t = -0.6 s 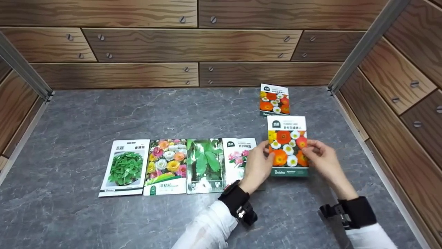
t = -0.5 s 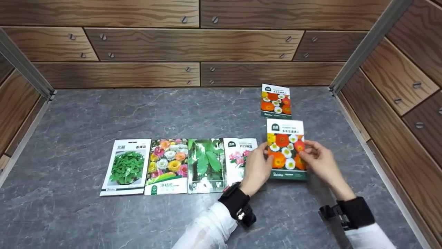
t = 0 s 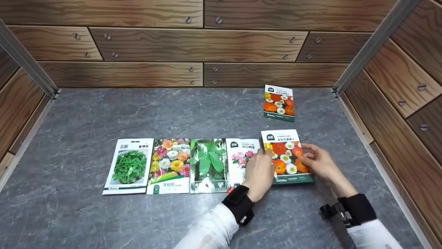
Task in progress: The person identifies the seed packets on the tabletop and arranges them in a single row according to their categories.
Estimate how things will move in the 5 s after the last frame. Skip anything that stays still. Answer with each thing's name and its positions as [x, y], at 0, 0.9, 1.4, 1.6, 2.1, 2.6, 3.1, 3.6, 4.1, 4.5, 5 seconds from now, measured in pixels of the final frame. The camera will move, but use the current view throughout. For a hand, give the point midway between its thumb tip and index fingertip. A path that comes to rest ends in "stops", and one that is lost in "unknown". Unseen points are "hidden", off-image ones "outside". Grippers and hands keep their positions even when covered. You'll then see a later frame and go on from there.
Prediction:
orange poppy seed packet: [279, 103] [279, 103] [279, 103] [279, 103] [279, 103] [279, 103] [255, 106] [249, 109] [251, 108] [256, 119] [267, 133]
left hand: [278, 161] [281, 181] [281, 182] [282, 183] [284, 163] [265, 133] [251, 126] [247, 123] [242, 119] [247, 135] [256, 147]
right hand: [303, 153] [299, 161] [297, 162] [297, 162] [298, 149] [292, 118] [268, 124] [267, 116] [270, 115] [278, 129] [289, 140]

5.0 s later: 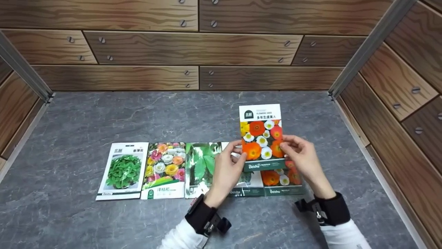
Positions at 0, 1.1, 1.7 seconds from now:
orange poppy seed packet: [262, 137] [308, 156] hidden
left hand: [252, 151] [303, 183] unknown
right hand: [285, 143] [327, 162] unknown

